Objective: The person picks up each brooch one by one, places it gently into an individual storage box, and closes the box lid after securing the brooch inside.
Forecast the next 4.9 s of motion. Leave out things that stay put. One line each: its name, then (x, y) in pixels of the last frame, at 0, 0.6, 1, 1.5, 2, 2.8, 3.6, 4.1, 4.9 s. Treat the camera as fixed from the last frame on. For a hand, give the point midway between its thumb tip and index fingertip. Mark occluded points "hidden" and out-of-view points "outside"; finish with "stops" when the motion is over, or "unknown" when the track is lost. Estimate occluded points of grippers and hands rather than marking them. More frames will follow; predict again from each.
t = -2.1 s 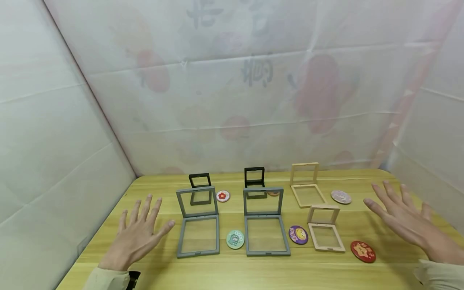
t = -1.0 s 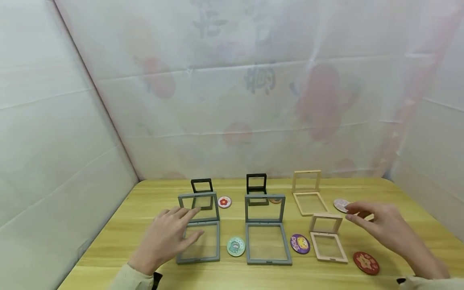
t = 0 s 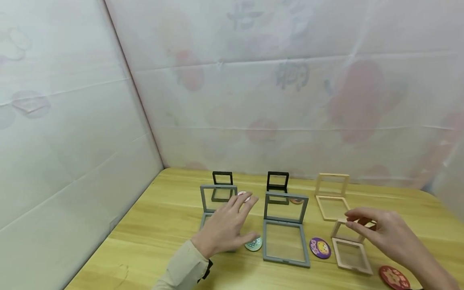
left hand: (263, 218) (270, 220) (271, 222) (273, 224) (273, 230) (274, 242) (271, 247) stops
right hand: (351, 224) (342, 227) (331, 232) (323, 238) (319, 239) (317, 242) (316, 246) (314, 252) (318, 256)

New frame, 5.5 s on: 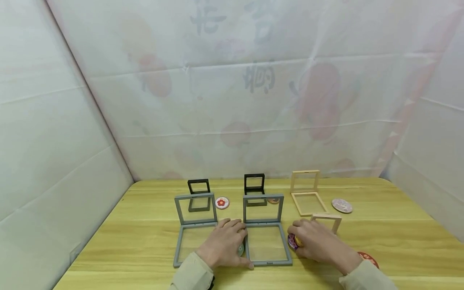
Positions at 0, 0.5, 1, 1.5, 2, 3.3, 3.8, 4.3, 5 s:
purple and yellow round brooch: (296, 241) (295, 235) (288, 235) (281, 236) (276, 237) (267, 240) stops
left hand: (254, 254) (254, 254) (254, 254) (254, 253) (254, 254) (254, 253) (254, 253) (253, 253) (253, 240)
right hand: (298, 248) (297, 243) (289, 241) (281, 243) (277, 246) (270, 249) (267, 249) (267, 249) (269, 237)

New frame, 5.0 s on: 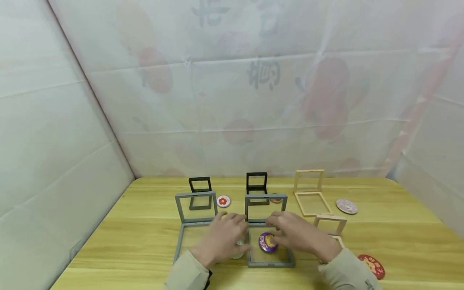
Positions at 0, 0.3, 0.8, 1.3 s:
left hand: (254, 241) (249, 227) (251, 212) (249, 207)
right hand: (272, 238) (276, 232) (284, 212) (291, 198)

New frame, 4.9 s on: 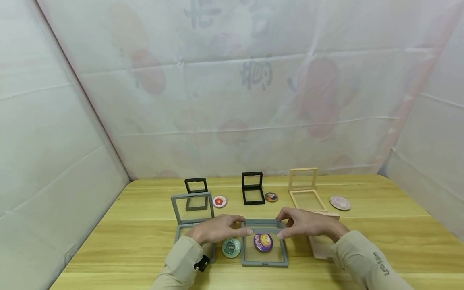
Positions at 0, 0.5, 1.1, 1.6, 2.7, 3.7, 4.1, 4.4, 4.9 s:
left hand: (252, 229) (252, 231) (252, 238) (252, 241) (253, 238) (253, 246) stops
right hand: (281, 232) (280, 233) (282, 237) (282, 238) (280, 236) (280, 242) stops

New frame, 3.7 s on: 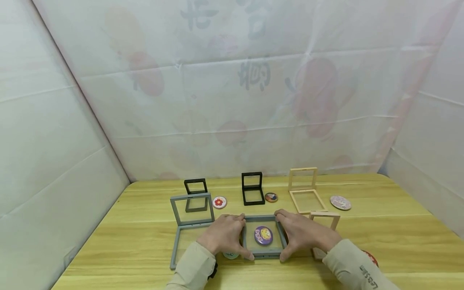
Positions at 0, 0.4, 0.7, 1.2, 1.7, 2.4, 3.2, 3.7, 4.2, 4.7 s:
left hand: (253, 247) (253, 247) (253, 248) (253, 247) (264, 240) (268, 237) (272, 238) (275, 241) (281, 240) (286, 240)
right hand: (280, 242) (279, 244) (279, 245) (280, 245) (280, 233) (289, 225) (309, 221) (337, 218) (353, 226) (356, 236)

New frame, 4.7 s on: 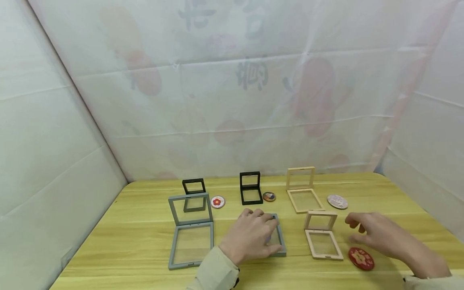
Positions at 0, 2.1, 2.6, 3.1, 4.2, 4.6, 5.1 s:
red and gold round brooch: (361, 259) (358, 256) (359, 257) (357, 256) (340, 242) (335, 241) (329, 242)
left hand: (284, 240) (316, 232) (324, 238) stops
right hand: (353, 235) (360, 263) (364, 264) (363, 263) (341, 251) (335, 247) (329, 249)

